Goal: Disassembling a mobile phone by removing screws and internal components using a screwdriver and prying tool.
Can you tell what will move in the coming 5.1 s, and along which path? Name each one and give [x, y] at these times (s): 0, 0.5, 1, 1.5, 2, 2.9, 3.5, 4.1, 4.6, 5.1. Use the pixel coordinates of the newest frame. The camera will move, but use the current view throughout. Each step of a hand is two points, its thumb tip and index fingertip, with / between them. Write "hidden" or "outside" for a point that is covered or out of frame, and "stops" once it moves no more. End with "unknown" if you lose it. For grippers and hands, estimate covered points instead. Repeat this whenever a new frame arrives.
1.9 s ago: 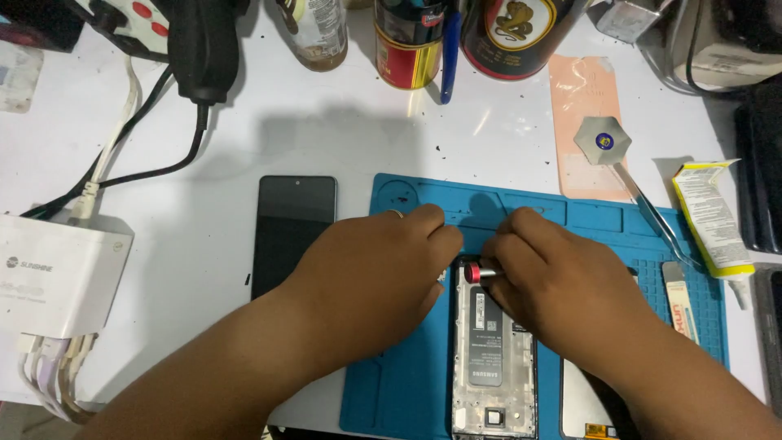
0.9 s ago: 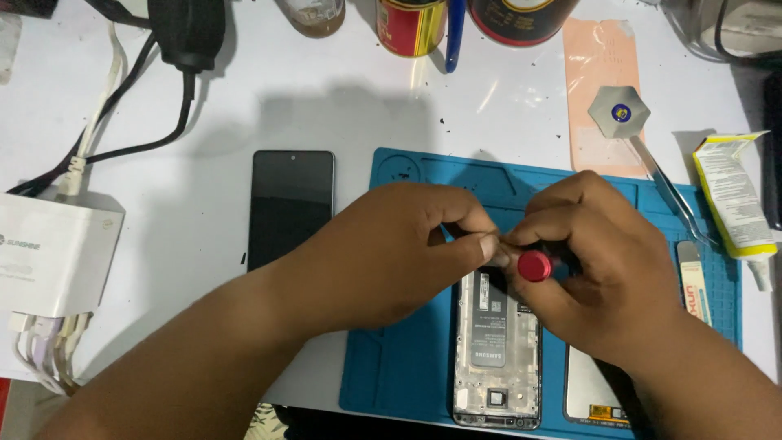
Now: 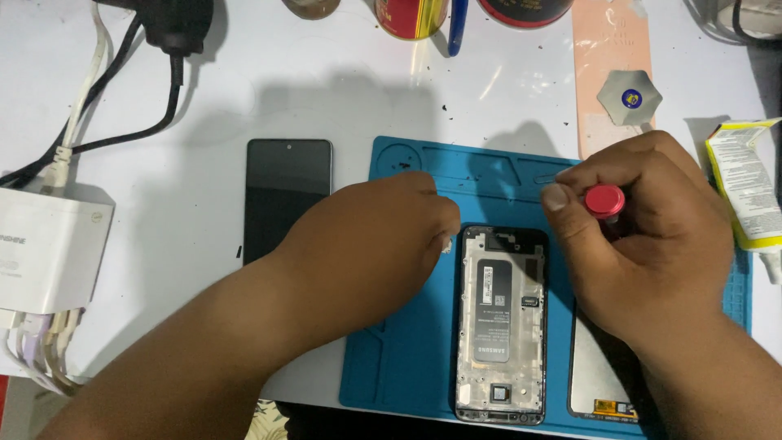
red-capped precision screwdriver: [605, 208] [643, 189] [554, 208] [538, 226] hidden hidden hidden hidden hidden hidden
left hand: [437, 231]/[424, 263] [440, 231]/[425, 265] [458, 260]/[443, 244] [459, 261]/[449, 240] [453, 256]/[459, 233] [456, 249]/[436, 238] [454, 250]/[433, 246] [456, 256]/[440, 240] [443, 245]/[425, 240] [448, 256]/[446, 247]
right hand: [555, 177]/[570, 190] [649, 187]/[616, 157] [521, 225]/[591, 141] [503, 246]/[538, 175] [473, 229]/[480, 185] [472, 240]/[448, 217] [468, 230]/[455, 207] [482, 235]/[466, 209] [481, 234]/[452, 213] [491, 242]/[459, 225]

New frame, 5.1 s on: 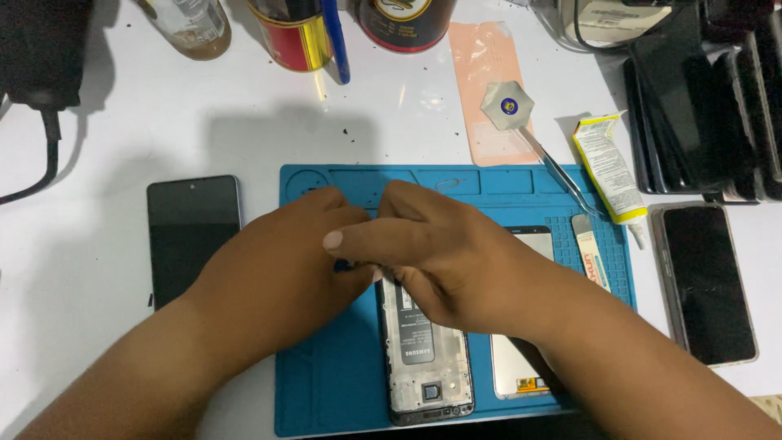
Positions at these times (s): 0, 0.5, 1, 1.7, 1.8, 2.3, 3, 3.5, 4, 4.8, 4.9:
opened phone chassis with battery: [424, 325] [420, 325] [418, 328] [416, 329] stops
left hand: [362, 270]/[361, 262] [369, 272]/[366, 244] [374, 274]/[371, 236] [372, 276]/[369, 247] [371, 275]/[371, 250] [365, 266]/[342, 268] [374, 271]/[371, 245] [373, 273]/[367, 244] [366, 274]/[377, 243] [371, 263]/[346, 261] [372, 267]/[345, 258]
right hand: [384, 252]/[339, 242] [385, 253]/[382, 209] [403, 235]/[458, 222] [451, 221]/[444, 256] [455, 224]/[454, 256] [431, 237]/[438, 281] [449, 226]/[396, 226] [386, 244]/[470, 246] [435, 244]/[445, 247] [434, 238]/[428, 268] [432, 237]/[432, 269]

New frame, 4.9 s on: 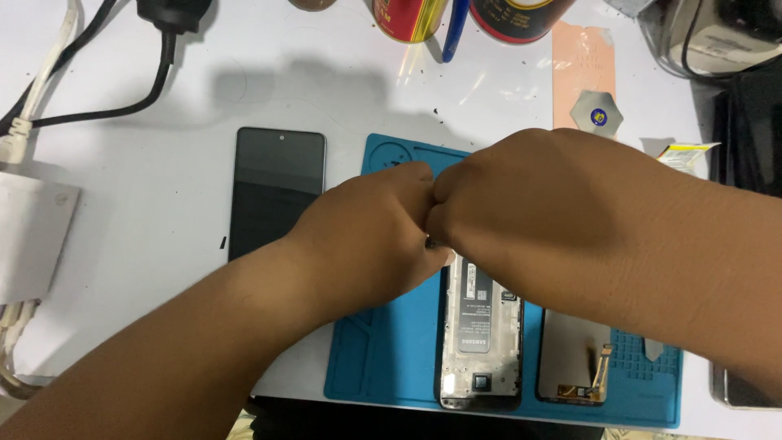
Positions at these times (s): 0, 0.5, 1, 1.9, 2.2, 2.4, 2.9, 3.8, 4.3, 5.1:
red-capped precision screwdriver: hidden hidden hidden [556, 301] [550, 299] [544, 299] [558, 273] [594, 312] [579, 313] [585, 310]
left hand: [449, 246]/[424, 232] [444, 251]/[452, 228] [448, 241]/[419, 249] [440, 271]/[403, 275] [439, 269]/[401, 275] [436, 266]/[404, 272] [544, 293]/[557, 235] [536, 304]/[547, 272] [515, 319]/[539, 273] [515, 323]/[532, 295]
right hand: [534, 227]/[532, 257] [548, 234]/[548, 256] [537, 239]/[526, 262] [576, 314]/[561, 291] [538, 317]/[542, 290] [524, 307]/[533, 260] [525, 294]/[529, 253] [622, 381]/[583, 310] [602, 389]/[572, 311] [590, 331]/[572, 289]

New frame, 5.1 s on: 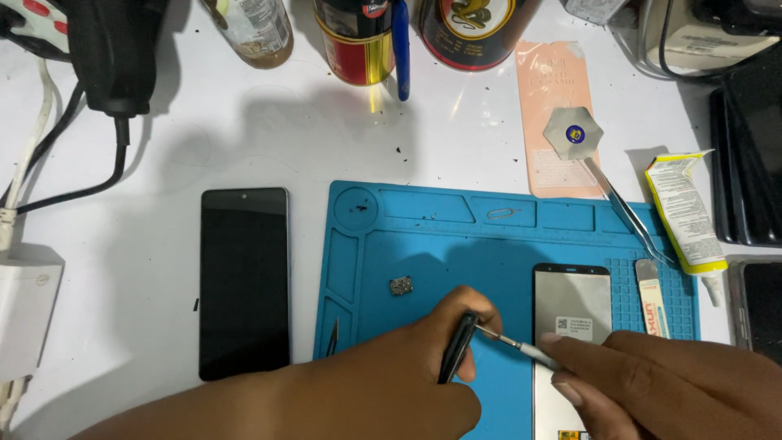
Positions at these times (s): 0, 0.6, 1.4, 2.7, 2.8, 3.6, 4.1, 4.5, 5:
red-capped precision screwdriver: [556, 365] [558, 366] [554, 365] [560, 367] [555, 357] [566, 406] [547, 404] [554, 401] [555, 410]
opened phone chassis with battery: [448, 373] [451, 374] [451, 376] [449, 373] [450, 368] [457, 388] stops
left hand: [467, 393]/[496, 351] [469, 397]/[499, 355] [468, 398]/[499, 356] [463, 396]/[497, 352] [471, 386]/[503, 353] [461, 398]/[515, 374] [459, 393]/[500, 381] stops
right hand: [561, 391]/[542, 341] [552, 436]/[529, 357] [562, 397]/[532, 353] [555, 394]/[532, 358] [543, 376]/[533, 367] [577, 417]/[525, 366] outside/[511, 368] [557, 417]/[519, 371] [566, 421]/[533, 390]

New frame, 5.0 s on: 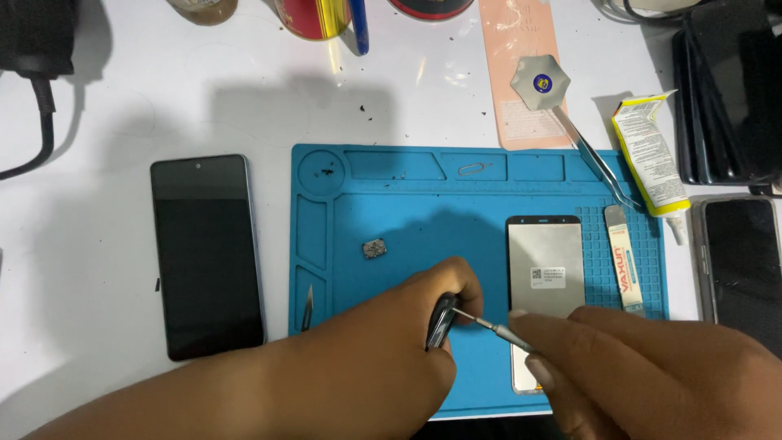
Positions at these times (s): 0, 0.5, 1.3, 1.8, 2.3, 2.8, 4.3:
right hand: [543, 359]/[511, 334] [552, 361]/[501, 326] [525, 339]/[506, 326] [531, 352]/[490, 338] [523, 356]/[512, 357] [527, 373]/[506, 334] [523, 354]/[491, 331]

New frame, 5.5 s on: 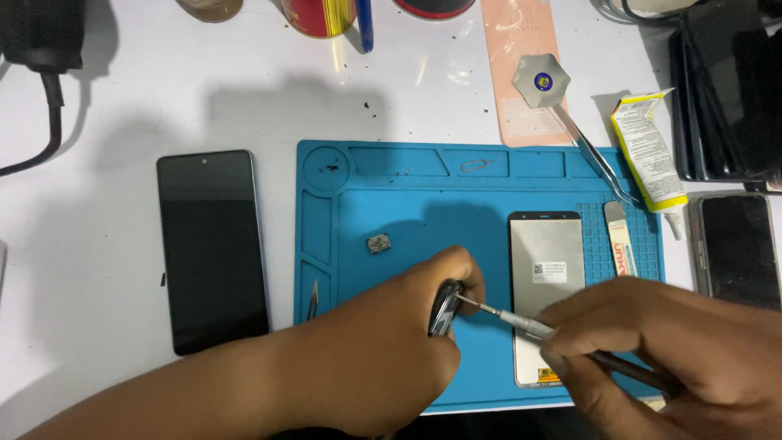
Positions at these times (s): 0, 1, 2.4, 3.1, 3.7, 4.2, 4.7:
red-capped precision screwdriver: [550, 334] [538, 342] [543, 339] [530, 338] [559, 343] [545, 340] [519, 338]
right hand: [561, 358]/[542, 351] [518, 342]/[486, 334] [536, 341]/[497, 323] [528, 363]/[488, 310] [532, 390]/[506, 311] [549, 348]/[511, 331] [532, 360]/[501, 297]

